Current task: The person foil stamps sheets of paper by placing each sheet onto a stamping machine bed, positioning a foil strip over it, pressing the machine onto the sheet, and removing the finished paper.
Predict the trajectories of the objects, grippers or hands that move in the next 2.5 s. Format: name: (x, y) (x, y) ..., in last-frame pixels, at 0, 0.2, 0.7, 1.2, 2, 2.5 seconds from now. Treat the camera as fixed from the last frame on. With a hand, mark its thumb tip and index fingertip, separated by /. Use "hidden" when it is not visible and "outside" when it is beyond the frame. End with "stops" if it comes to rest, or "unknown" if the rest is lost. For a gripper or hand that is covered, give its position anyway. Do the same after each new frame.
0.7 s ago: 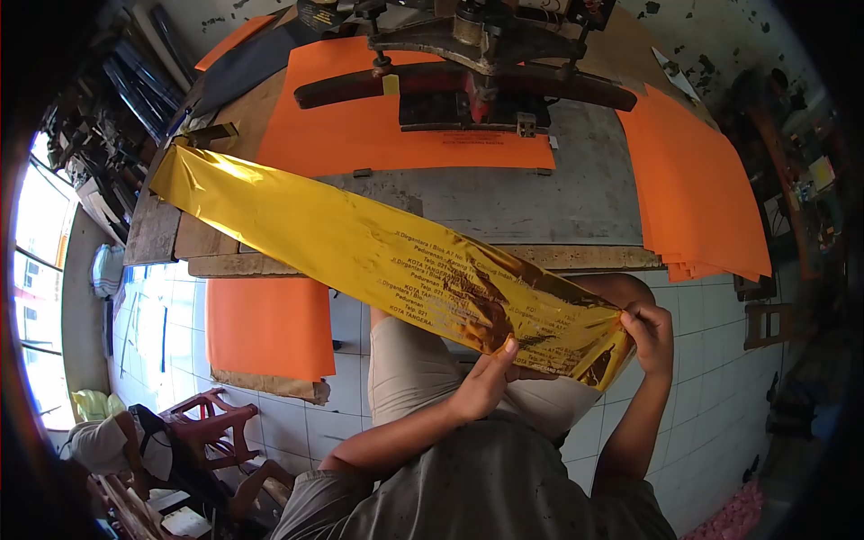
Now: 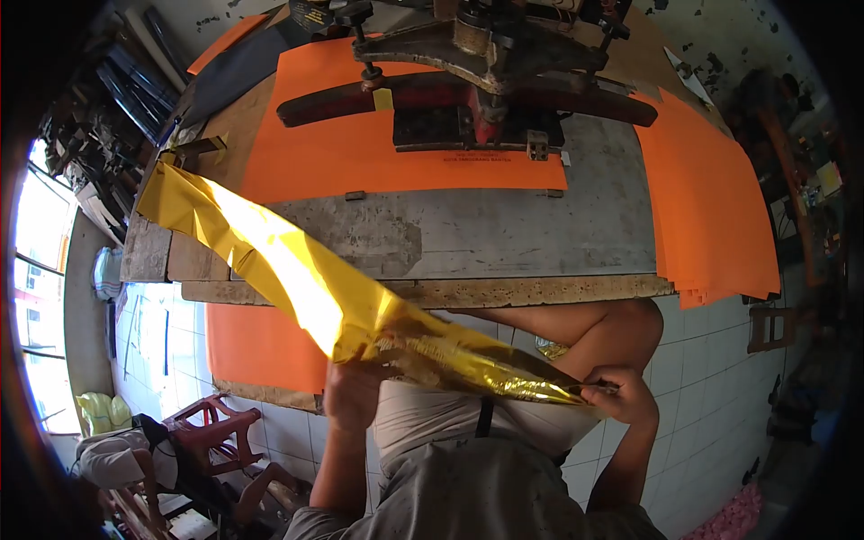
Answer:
long gold foil strip: (354, 317) (310, 349) (284, 408) (288, 405) (285, 388) (280, 391)
left hand: (332, 378)/(353, 333) (283, 366)/(292, 334) (211, 379)/(215, 361) (191, 366)/(201, 361) (218, 362)/(206, 338) (200, 354)/(180, 330)
right hand: (584, 393)/(585, 391) (568, 397)/(571, 393) (550, 375)/(553, 362) (578, 324)/(621, 298) (582, 331)/(621, 299) (593, 332)/(622, 302)

